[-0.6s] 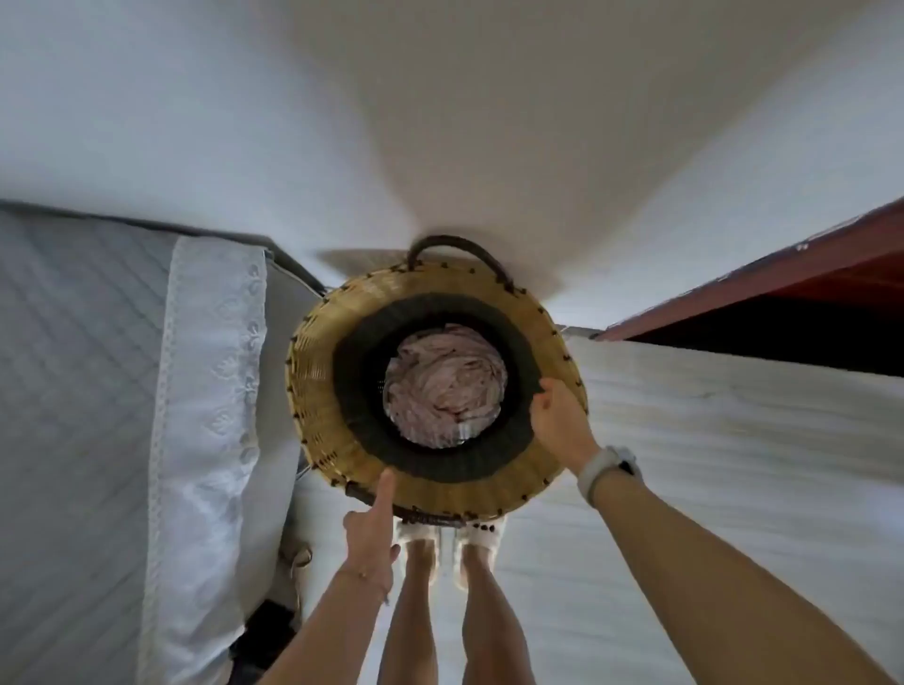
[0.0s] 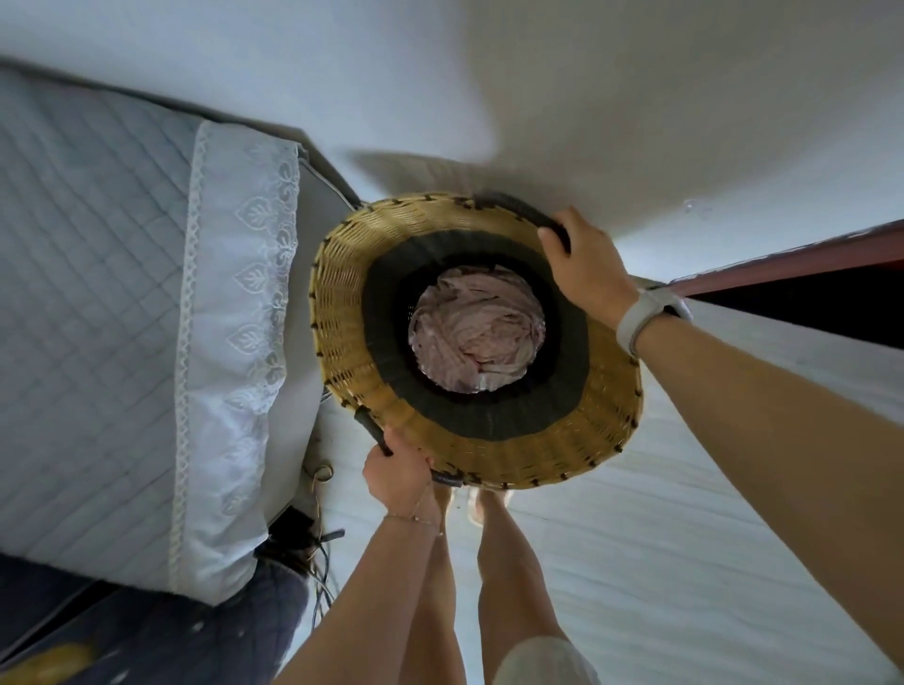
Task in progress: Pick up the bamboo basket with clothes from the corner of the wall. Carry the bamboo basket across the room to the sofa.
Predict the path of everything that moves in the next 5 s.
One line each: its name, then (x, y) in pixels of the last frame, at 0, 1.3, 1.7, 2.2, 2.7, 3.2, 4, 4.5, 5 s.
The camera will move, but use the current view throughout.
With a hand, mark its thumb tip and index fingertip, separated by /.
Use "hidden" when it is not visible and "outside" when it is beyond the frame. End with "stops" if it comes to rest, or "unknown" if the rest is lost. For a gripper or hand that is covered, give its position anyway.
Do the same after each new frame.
woven bamboo basket with pink clothes: (475, 339) outside outside outside outside outside outside outside outside
left hand: (382, 424)/(410, 443) outside/(663, 662) outside outside outside outside outside outside outside
right hand: (545, 225)/(547, 227) outside outside outside outside outside outside outside outside

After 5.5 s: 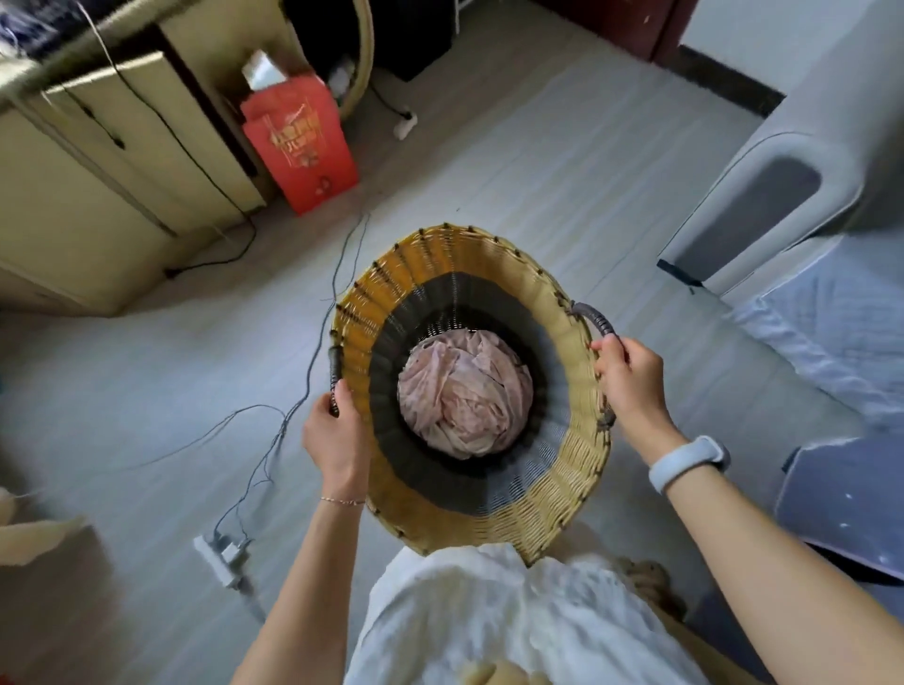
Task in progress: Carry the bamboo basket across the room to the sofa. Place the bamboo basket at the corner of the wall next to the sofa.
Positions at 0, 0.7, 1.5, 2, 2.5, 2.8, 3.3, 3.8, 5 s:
woven bamboo basket with pink clothes: (468, 393) (628, 128) outside outside outside outside outside outside (773, 3)
left hand: (337, 372)/(359, 403) (526, 74)/(532, 106) outside outside outside outside outside outside outside/(705, 2)
right hand: (608, 332)/(587, 342) (741, 86)/(721, 91) outside outside outside outside outside outside (835, 16)/(844, 18)

